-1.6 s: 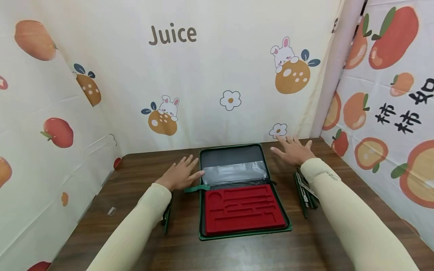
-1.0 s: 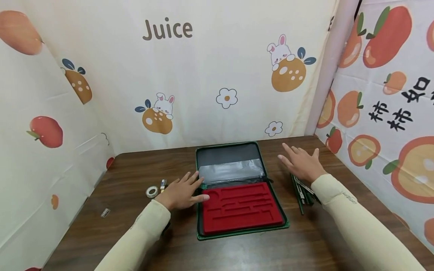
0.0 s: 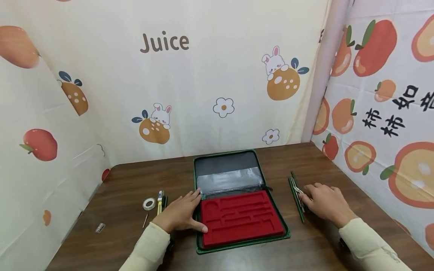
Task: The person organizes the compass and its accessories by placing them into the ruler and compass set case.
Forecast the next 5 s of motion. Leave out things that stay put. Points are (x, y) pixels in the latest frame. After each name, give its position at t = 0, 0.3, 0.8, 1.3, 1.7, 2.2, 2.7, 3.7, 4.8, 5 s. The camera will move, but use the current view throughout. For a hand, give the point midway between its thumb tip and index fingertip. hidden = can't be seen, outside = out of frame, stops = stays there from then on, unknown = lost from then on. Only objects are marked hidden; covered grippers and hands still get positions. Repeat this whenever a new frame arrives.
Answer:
silver drawing compass: (301, 193) (303, 195) (302, 194) (301, 194) (300, 190) (287, 184) (269, 178) (233, 195) (233, 208) (233, 207)
right hand: (304, 195) (308, 200) (306, 202) (307, 202) (305, 198) (289, 187) (270, 182) (232, 198) (230, 211) (231, 211)

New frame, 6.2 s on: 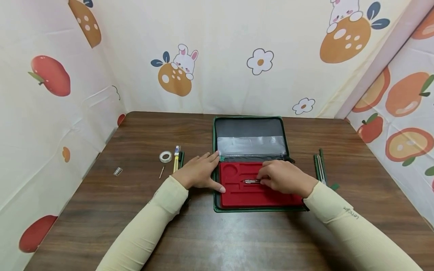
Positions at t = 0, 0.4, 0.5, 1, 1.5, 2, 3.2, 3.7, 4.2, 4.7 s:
right hand: (260, 183) (260, 183) (261, 184) (259, 184) (274, 177) (300, 176) (328, 173) (330, 173) (334, 174) (330, 170)

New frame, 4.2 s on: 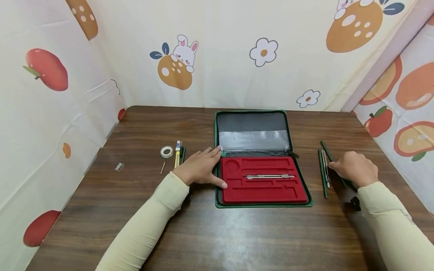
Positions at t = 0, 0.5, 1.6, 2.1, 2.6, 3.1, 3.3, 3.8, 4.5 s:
green pencil: (334, 162) (332, 161) (297, 169) (280, 183) (265, 190) stops
right hand: (339, 171) (336, 166) (302, 174) (286, 189) (273, 195) (271, 194) (271, 193) (279, 182) (324, 170)

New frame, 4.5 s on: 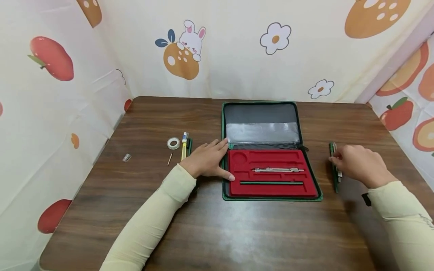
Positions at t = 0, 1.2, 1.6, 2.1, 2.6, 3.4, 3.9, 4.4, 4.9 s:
green pencil: (334, 167) (319, 163) (319, 165) (314, 160) (306, 159) (299, 155) (289, 164) (276, 177) (270, 186)
right hand: (336, 165) (332, 162) (328, 162) (321, 156) (314, 157) (302, 157) (289, 166) (278, 180) (270, 190)

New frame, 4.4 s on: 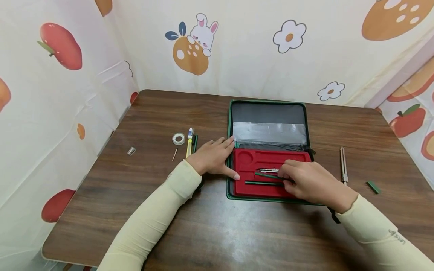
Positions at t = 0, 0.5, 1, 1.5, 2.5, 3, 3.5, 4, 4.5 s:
green pencil: (285, 179) (277, 187) stops
silver divider compass: (344, 166) (344, 166) (344, 166) (344, 166) (344, 166) (344, 166) (340, 162) (336, 162) (336, 161)
right hand: (285, 182) (277, 191) (275, 191) (277, 188) (321, 173) (338, 167) (342, 164) (339, 162) (342, 165)

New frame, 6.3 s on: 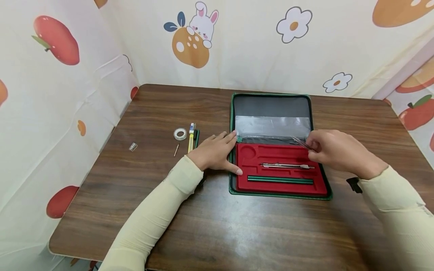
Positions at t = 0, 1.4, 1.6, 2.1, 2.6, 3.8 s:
silver divider compass: (312, 149) (277, 156) (276, 157) (278, 158) (278, 157) (288, 157)
right hand: (313, 152) (279, 160) (279, 161) (282, 161) (276, 160) (299, 161)

